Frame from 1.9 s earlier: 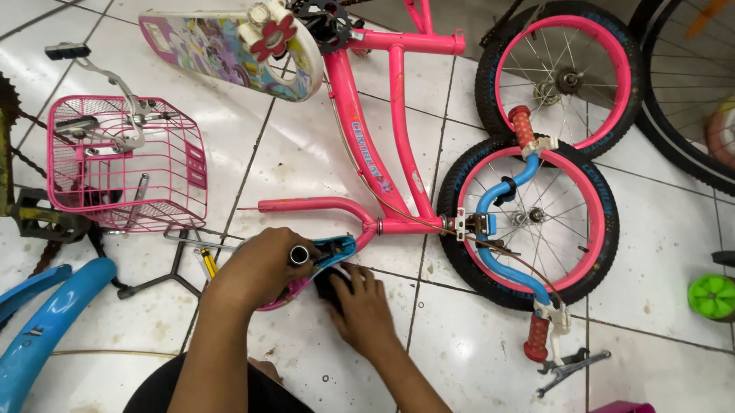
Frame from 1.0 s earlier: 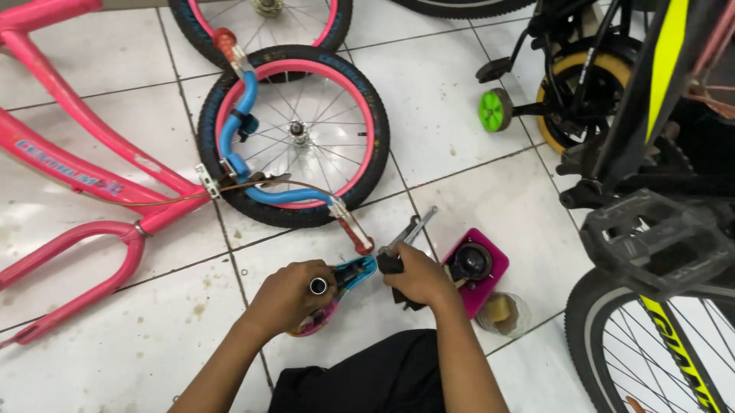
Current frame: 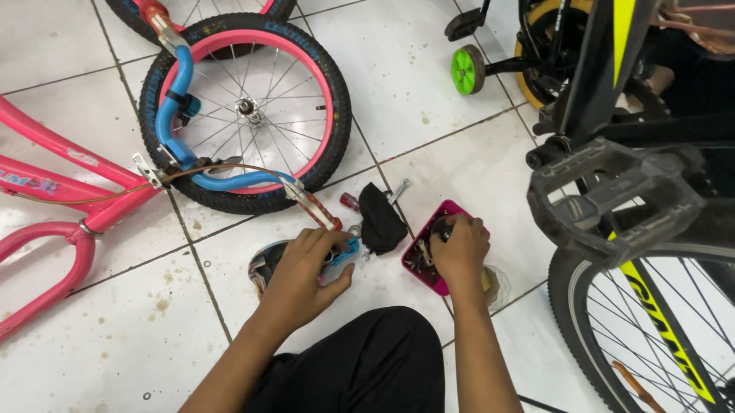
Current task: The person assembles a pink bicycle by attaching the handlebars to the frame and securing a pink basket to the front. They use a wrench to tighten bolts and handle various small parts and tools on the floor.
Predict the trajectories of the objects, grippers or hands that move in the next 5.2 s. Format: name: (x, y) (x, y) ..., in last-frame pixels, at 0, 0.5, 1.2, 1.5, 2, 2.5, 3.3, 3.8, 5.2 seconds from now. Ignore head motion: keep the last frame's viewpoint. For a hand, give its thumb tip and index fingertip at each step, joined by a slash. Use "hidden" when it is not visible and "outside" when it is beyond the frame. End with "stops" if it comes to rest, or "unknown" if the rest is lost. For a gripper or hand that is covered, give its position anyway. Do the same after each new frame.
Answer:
colorful bicycle saddle with seat post: (276, 264) (297, 281) stops
round black band brake: (444, 229) (440, 235) (432, 234) (405, 211) (418, 222) (434, 235) (447, 251) stops
small metal bolt: hidden hidden hidden hidden hidden (452, 233) (303, 248) (154, 333) (161, 307)
left hand: (351, 266)/(352, 238) (385, 293)/(394, 278) (403, 248)/(412, 231) (380, 241)/(388, 219) (391, 246)/(402, 225) (425, 281)/(433, 233) (295, 256)/(301, 243) (129, 343)/(145, 331) (134, 318)/(153, 315)
right hand: (437, 238)/(448, 227) (437, 247)/(436, 245) (483, 234)/(475, 221) (437, 248)/(437, 228) (448, 238)/(452, 220) (444, 243)/(448, 226) (317, 264)/(324, 234) (168, 342)/(168, 326) (172, 303)/(178, 295)

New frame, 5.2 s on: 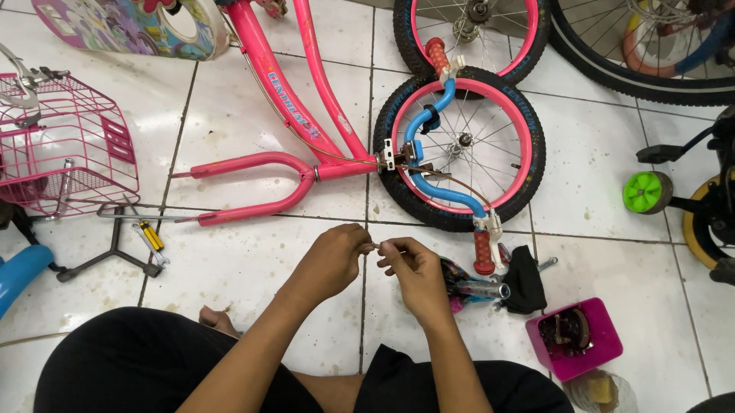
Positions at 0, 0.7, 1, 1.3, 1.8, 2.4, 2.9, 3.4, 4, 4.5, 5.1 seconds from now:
small metal bolt: (376, 245) (328, 242) (300, 238) (320, 236) (319, 239) (327, 246) (333, 243) (344, 249) (352, 252) (351, 247) (350, 245)
small silver nut: hidden hidden hidden hidden hidden hidden hidden (365, 235) (360, 252) (357, 247) (357, 244)
left hand: (366, 242)/(370, 248) (316, 243)/(315, 245) (286, 249)/(284, 243) (302, 248)/(306, 246) (299, 252)/(303, 243) (308, 259)/(310, 258) (322, 251)/(317, 252) (333, 255)/(325, 257) (344, 260)/(342, 255) (341, 252)/(339, 252) (342, 248)/(342, 247)
right hand: (384, 247)/(380, 244) (380, 260)/(378, 250) (367, 273)/(367, 263) (347, 235)/(357, 206) (373, 208)/(371, 189) (346, 186)/(363, 184) (351, 223)/(356, 205) (368, 243)/(363, 238) (358, 261)/(358, 248) (355, 256)/(357, 238) (355, 255)/(358, 241)

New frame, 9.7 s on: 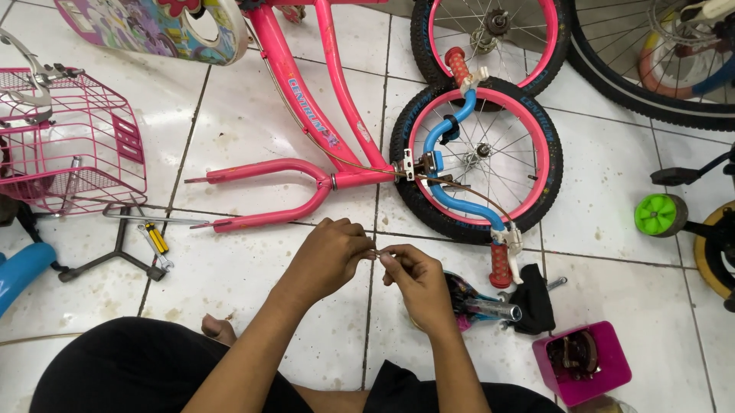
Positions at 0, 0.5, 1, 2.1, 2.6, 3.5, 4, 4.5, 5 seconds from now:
left hand: (373, 253)/(372, 252) (372, 251)/(371, 251) (371, 246)/(373, 248) (372, 242)/(372, 247) stops

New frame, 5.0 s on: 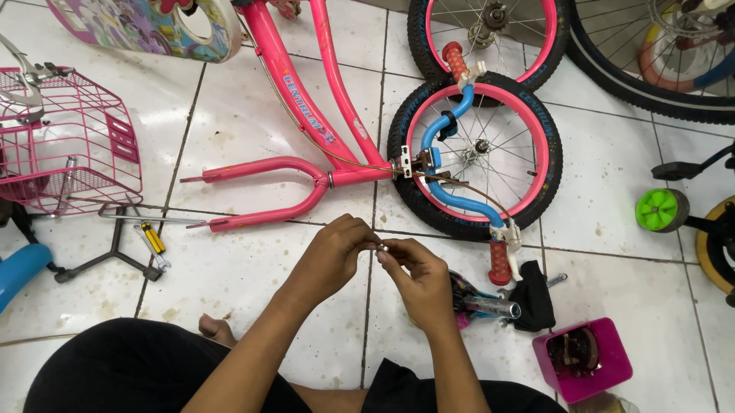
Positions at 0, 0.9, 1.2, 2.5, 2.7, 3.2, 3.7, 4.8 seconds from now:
left hand: (372, 239)/(377, 246) (373, 249)/(376, 255) (373, 242)/(381, 250) (364, 240)/(376, 247) (362, 239)/(379, 244) (360, 241)/(379, 245) (358, 248)/(372, 250) (381, 230)/(389, 259)
right hand: (379, 257)/(381, 245) (393, 249)/(383, 260) (394, 252)/(380, 265) (392, 247)/(378, 251) (391, 247)/(379, 249) (396, 239)/(379, 259) (386, 251)/(376, 250) (391, 254)/(393, 243)

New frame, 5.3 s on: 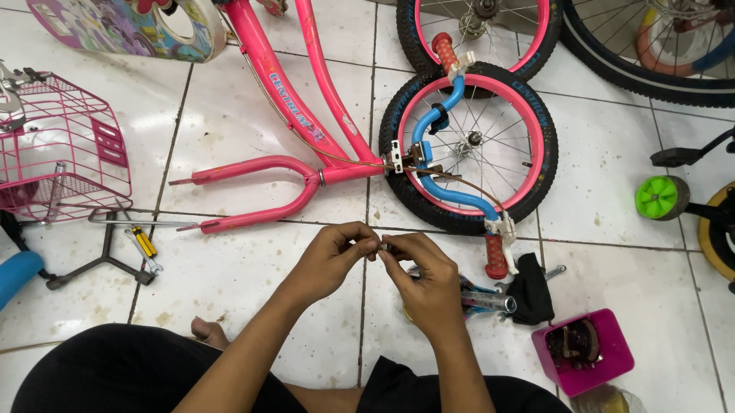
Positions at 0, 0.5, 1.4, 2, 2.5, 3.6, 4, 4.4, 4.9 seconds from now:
small metal bolt: (379, 244) (382, 245) (381, 247) (383, 250) (383, 249) (380, 251) (383, 251) (387, 258) (393, 264)
small silver nut: (384, 247) (394, 242) (391, 248) (389, 251) (388, 250) (385, 252) (388, 251) (392, 258) (398, 264)
left hand: (378, 239)/(381, 252) (375, 236)/(378, 253) (379, 247)/(380, 253) (379, 246)/(380, 253) (378, 245)/(379, 253) (374, 248)/(374, 253) (377, 248)/(378, 250) (381, 257)/(379, 266) (390, 268)/(391, 263)
right hand: (382, 253)/(383, 239) (392, 254)/(395, 236) (389, 246)/(386, 260) (383, 262)/(394, 234) (383, 262)/(402, 229) (384, 261)/(384, 248) (388, 258)/(386, 250) (393, 268)/(392, 256) (525, 282)/(540, 271)

